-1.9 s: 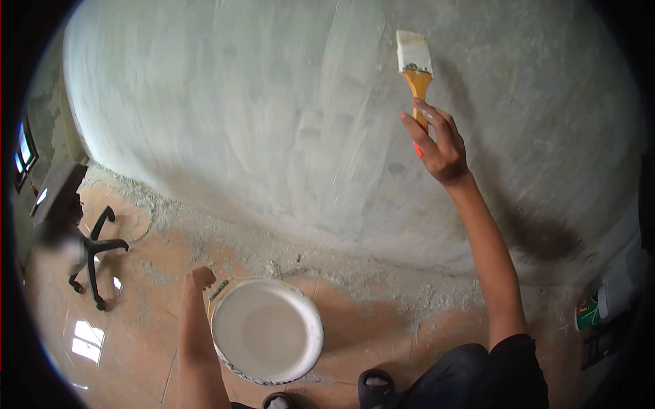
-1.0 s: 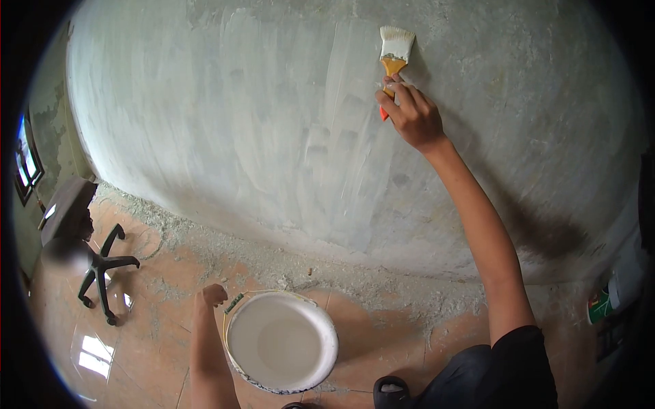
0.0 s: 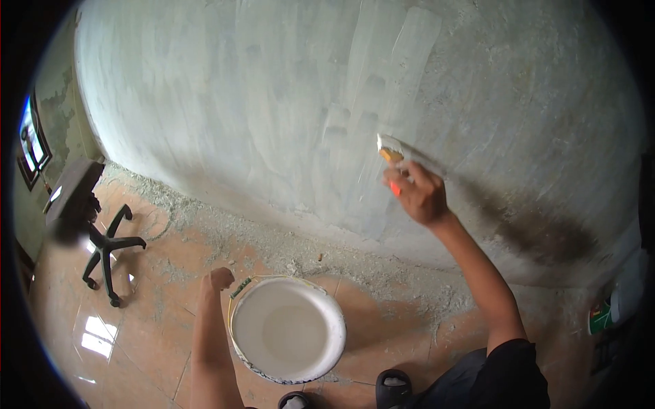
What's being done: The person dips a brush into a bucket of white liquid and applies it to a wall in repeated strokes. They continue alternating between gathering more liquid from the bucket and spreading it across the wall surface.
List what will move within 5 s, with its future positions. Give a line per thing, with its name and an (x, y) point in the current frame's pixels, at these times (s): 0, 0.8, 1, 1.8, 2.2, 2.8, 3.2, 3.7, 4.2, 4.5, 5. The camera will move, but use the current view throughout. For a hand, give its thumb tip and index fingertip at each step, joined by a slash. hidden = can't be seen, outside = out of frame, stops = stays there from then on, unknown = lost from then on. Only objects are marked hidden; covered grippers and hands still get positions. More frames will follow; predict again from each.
paintbrush with yellow and orange handle: (390, 157) (416, 137) (408, 144) (390, 190) (447, 73) (406, 206) (400, 228) (425, 195) (463, 64) (452, 80) (439, 122)
left hand: (231, 282)/(227, 283) (235, 278)/(232, 277) (232, 277)/(229, 276) (236, 275)/(234, 273) (241, 274)/(240, 272) (239, 279)/(238, 278) (236, 278)/(234, 281) (240, 275)/(238, 275) (242, 274)/(242, 273) (239, 278)/(238, 279) (242, 279)/(243, 276)
right hand: (389, 178)/(390, 174) (416, 162)/(409, 160) (412, 160)/(411, 150) (393, 202)/(390, 199) (446, 87)/(450, 79) (406, 229)/(404, 228) (414, 215)/(414, 216) (455, 183)/(451, 180) (462, 93)/(456, 86) (447, 107)/(443, 105) (436, 147)/(438, 150)

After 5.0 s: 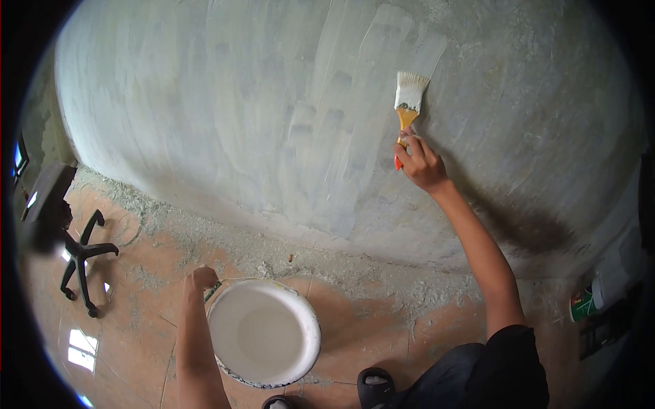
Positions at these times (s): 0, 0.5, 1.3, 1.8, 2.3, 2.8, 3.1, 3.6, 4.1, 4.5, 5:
paintbrush with yellow and orange handle: (406, 118) (392, 166) (425, 60) (421, 67) (363, 180) (268, 314) (268, 318) (269, 326) (267, 324) (291, 296) (317, 307)
right hand: (403, 143)/(405, 146) (393, 189)/(389, 188) (425, 79)/(424, 71) (425, 76)/(425, 69) (368, 183)/(372, 176) (269, 315)/(269, 307) (269, 319)/(269, 314) (272, 329)/(270, 326) (268, 325)/(268, 320) (306, 280)/(305, 280) (340, 304)/(338, 298)

